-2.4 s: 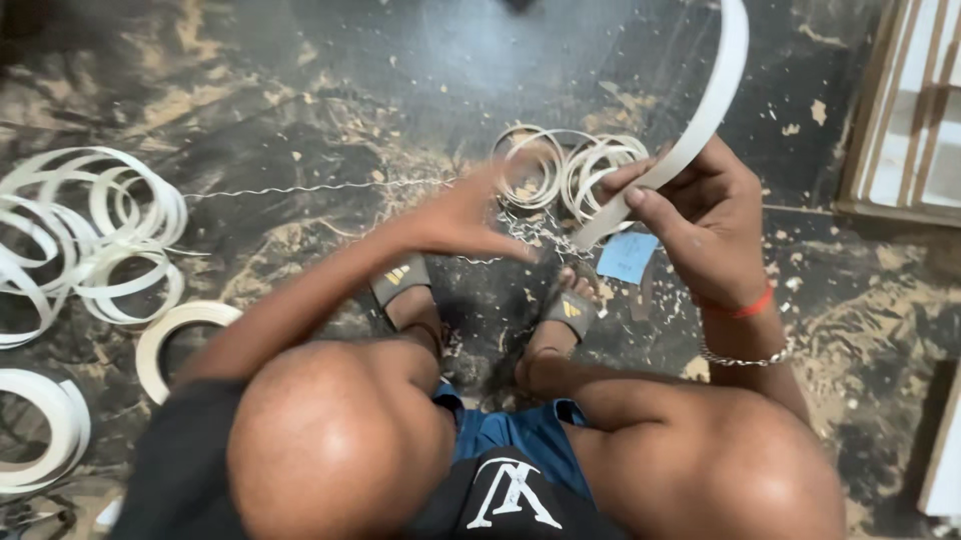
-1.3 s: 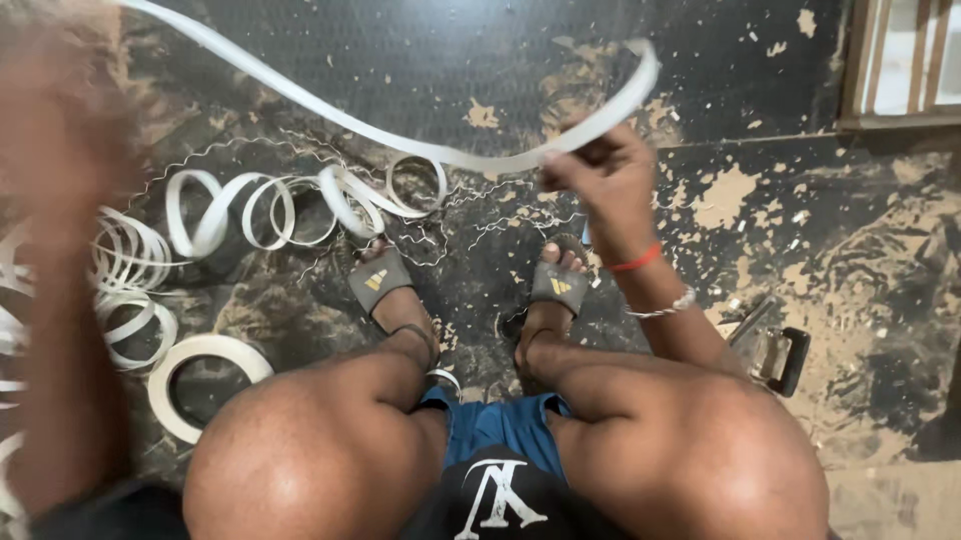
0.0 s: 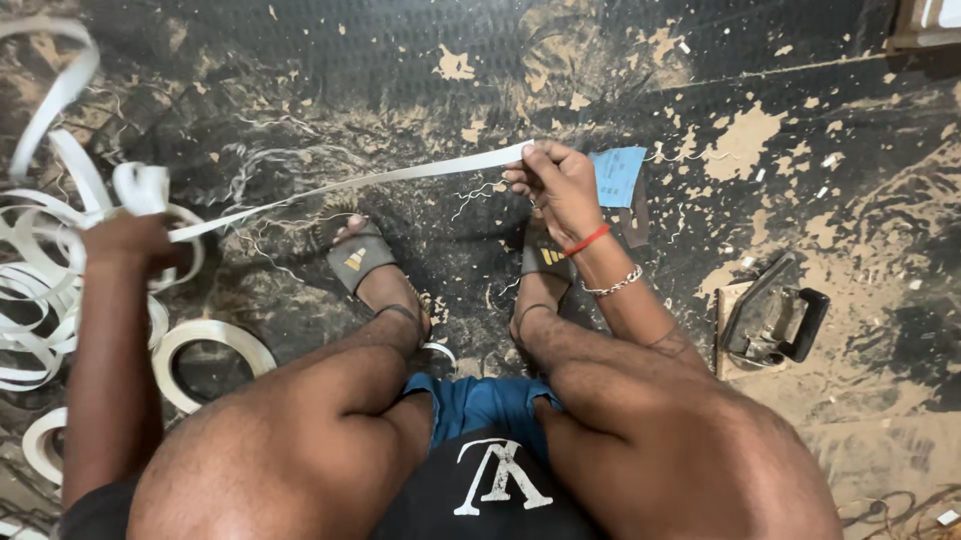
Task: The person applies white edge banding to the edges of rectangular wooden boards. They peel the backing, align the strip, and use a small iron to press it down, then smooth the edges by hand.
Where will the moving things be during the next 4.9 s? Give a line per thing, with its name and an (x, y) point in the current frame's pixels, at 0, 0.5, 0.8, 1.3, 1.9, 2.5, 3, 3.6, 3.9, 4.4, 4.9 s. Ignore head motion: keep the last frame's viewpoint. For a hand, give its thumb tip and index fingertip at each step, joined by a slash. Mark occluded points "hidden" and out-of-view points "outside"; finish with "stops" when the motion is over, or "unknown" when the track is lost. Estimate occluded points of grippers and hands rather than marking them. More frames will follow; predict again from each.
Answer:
long white edge banding strip: (345, 185) (269, 233) (265, 241) (274, 229) (270, 241) (423, 186) (393, 217) (388, 213) (384, 206) (257, 238) (237, 250)
narrow marble-patterned wooden board: hidden hidden hidden hidden hidden hidden hidden hidden outside outside (377, 95)
left hand: (197, 251)/(194, 207) (473, 168)/(488, 162) (486, 175)/(494, 178) (487, 173)/(498, 177) (483, 178)/(493, 171) (418, 192)/(427, 175) (388, 222)/(401, 207) (381, 218)/(395, 202) (378, 216)/(392, 199) (407, 213)/(423, 189) (421, 173)/(427, 154)
right hand: (530, 150)/(521, 155) (517, 156)/(518, 149) (503, 172)/(506, 167) (501, 181)/(502, 167) (629, 122)/(644, 110) outside outside outside outside (738, 50)/(782, 40) (525, 93)/(524, 72)

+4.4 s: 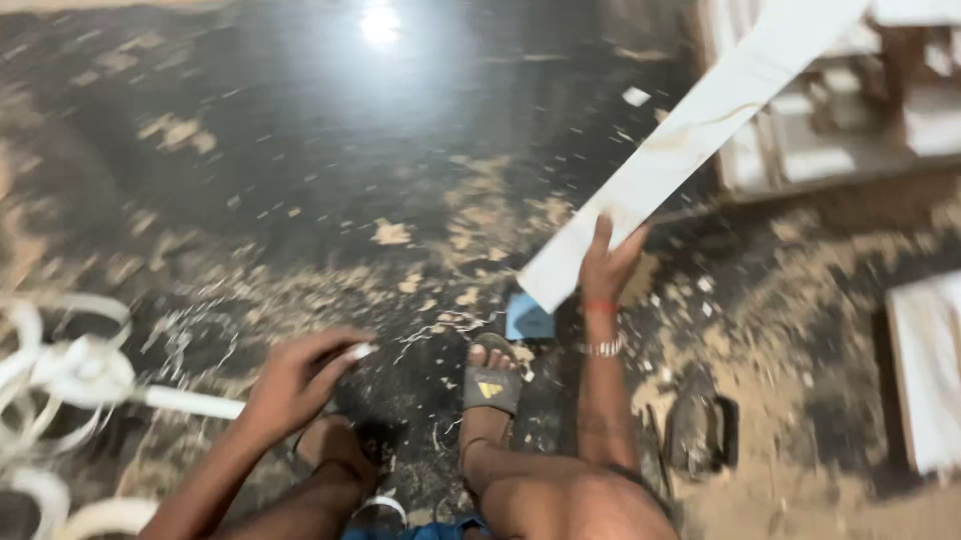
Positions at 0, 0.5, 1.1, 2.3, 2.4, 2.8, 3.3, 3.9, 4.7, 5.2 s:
long white edge banding strip: (195, 402) (170, 416) (202, 421) (233, 272) (252, 261) (258, 310) (329, 308) (228, 357) outside outside
narrow marble-patterned wooden board: (706, 120) (323, 260) (324, 277) (324, 277) (324, 277) (324, 277) (324, 277) (332, 266) (317, 310) (353, 335)
left hand: (348, 361)/(363, 338) (363, 323)/(368, 306) (413, 332)/(409, 291) (88, 330)/(61, 313) (76, 348)/(49, 330) (36, 421)/outside (84, 333)/(17, 275) (414, 325)/(425, 293) unknown
right hand: (608, 213)/(638, 204) (452, 250)/(449, 235) (445, 302)/(441, 298) (558, 253)/(549, 243) (583, 247)/(574, 235) (663, 226)/(667, 225) (540, 261)/(533, 251) (537, 250)/(545, 228) (402, 257)/(445, 268) (352, 256)/(469, 287)

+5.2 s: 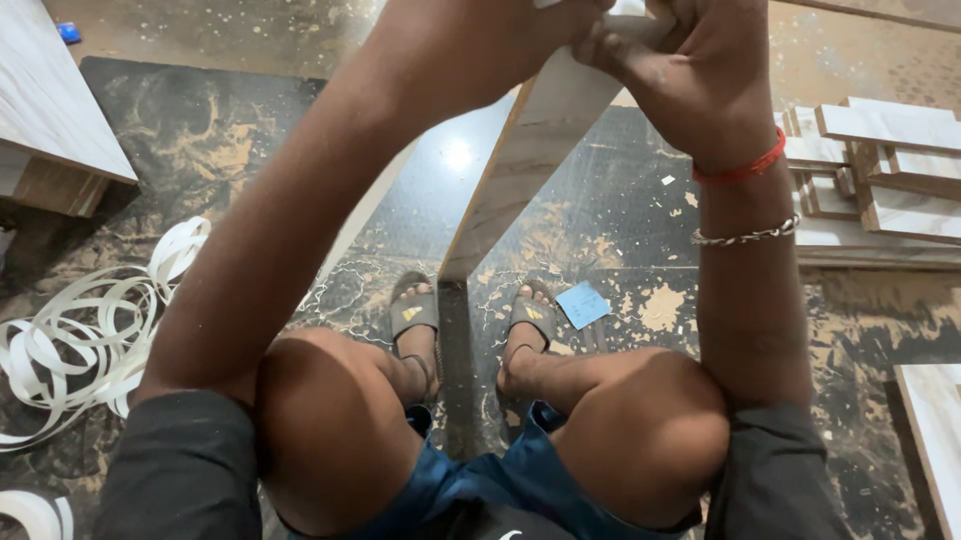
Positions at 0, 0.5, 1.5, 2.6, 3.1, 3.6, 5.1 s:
long white edge banding strip: (357, 218) (187, 226) (349, 184) (366, 206) (464, 111) outside (181, 151)
narrow marble-patterned wooden board: (522, 158) (512, 145) (509, 126) (494, 140) (506, 133) (521, 124) (534, 142)
right hand: (588, 35)/(617, 41) outside (602, 1)/outside (664, 93)/(679, 45) (743, 425)/(751, 432) (737, 416)/(721, 422) unknown

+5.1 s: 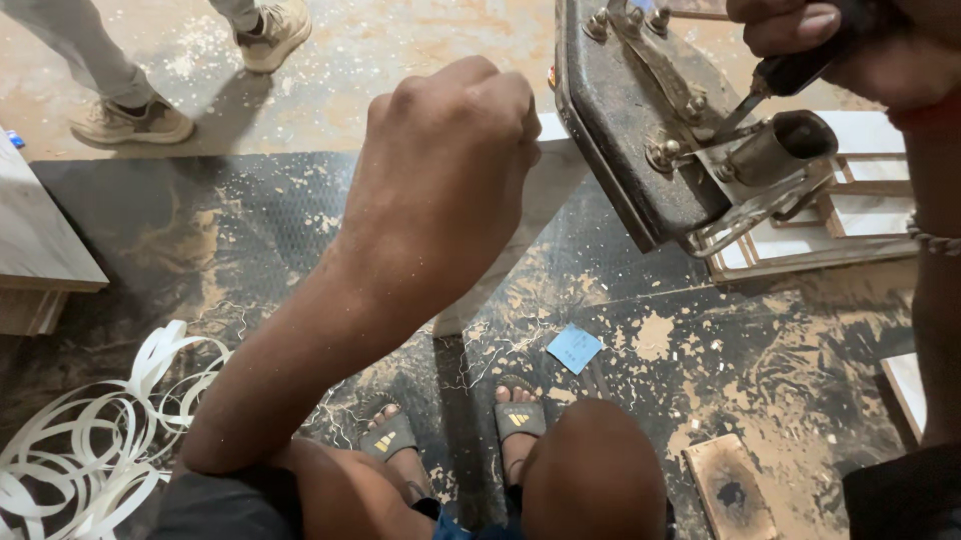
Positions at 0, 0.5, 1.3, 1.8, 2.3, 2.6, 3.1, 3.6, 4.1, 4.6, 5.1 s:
long white edge banding strip: (158, 355) (152, 352) (110, 357) (125, 356) (165, 357) (191, 360) (360, 308) (502, 265) (477, 214) (468, 195) (466, 176)
narrow marble-patterned wooden board: (518, 240) (502, 246) (505, 226) (491, 248) (508, 244) (522, 225) (524, 208) (526, 189) (544, 206) (543, 206) (525, 217)
small metal iron with black handle: hidden hidden (578, 136) (584, 83) (683, 112) (755, 188) (708, 438) (719, 475) hidden hidden hidden
left hand: (521, 135)/(510, 145) (520, 149)/(511, 131) (521, 145)/(497, 135) (511, 151)/(441, 104) (505, 158)/(443, 98) (508, 166)/(492, 141) unknown

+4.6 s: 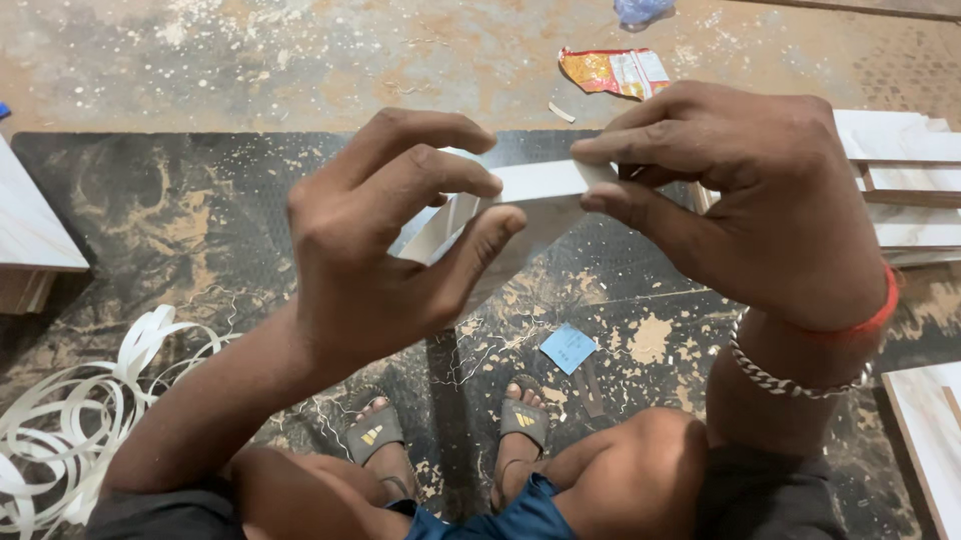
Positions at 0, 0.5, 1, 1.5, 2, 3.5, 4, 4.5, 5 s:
long white edge banding strip: (435, 233) (434, 212) (312, 392) (319, 387) (297, 415) (330, 330) (332, 334) stops
narrow marble-patterned wooden board: (518, 247) (499, 259) (482, 258) (473, 259) (473, 261) (449, 278) (447, 282) stops
left hand: (513, 202)/(495, 179) (482, 198)/(474, 169) (452, 159)/(438, 151) (407, 162)/(400, 149) (406, 161)/(407, 145) (574, 133)/(528, 165) (542, 144)/(538, 114) (564, 154)/(497, 184) (531, 156)/(492, 156)
right hand: (587, 194)/(588, 150) (564, 183)/(557, 146) (538, 171)/(540, 141) (518, 185)/(525, 121) (522, 178)/(539, 141) (429, 251)/(467, 207) (430, 255)/(472, 224) (422, 261)/(463, 230) (432, 244)/(474, 207)

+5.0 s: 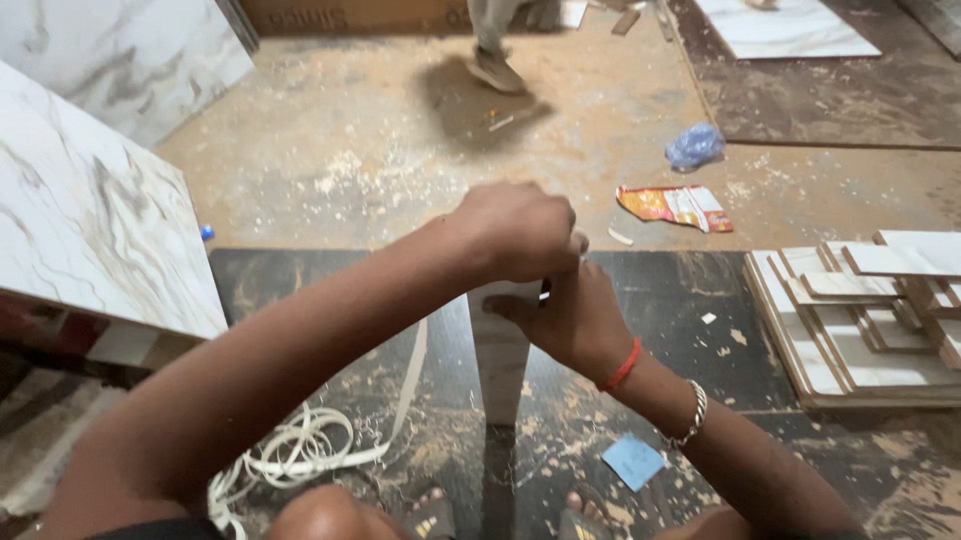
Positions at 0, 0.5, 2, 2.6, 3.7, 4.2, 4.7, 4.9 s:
long white edge banding strip: (411, 375) (411, 375) (604, 309) (577, 275) (502, 425) (497, 421) (474, 412) (456, 412)
narrow marble-patterned wooden board: (500, 345) (503, 344) (584, 346) (577, 303) (485, 429) (509, 420) (506, 413) (504, 411)
left hand: (566, 243)/(540, 248) (609, 220)/(574, 205) (590, 341)/(569, 308) (591, 305)/(552, 284) (438, 449)/(441, 427) (477, 438)/(466, 418) (378, 417)/(379, 409) (370, 413)/(371, 407)
right hand: (490, 308)/(525, 284) (500, 309)/(527, 287) (647, 269)/(641, 285) (652, 240)/(667, 239) (648, 414)/(641, 404) (557, 419)/(555, 404) (554, 410)/(549, 396) (546, 410)/(543, 396)

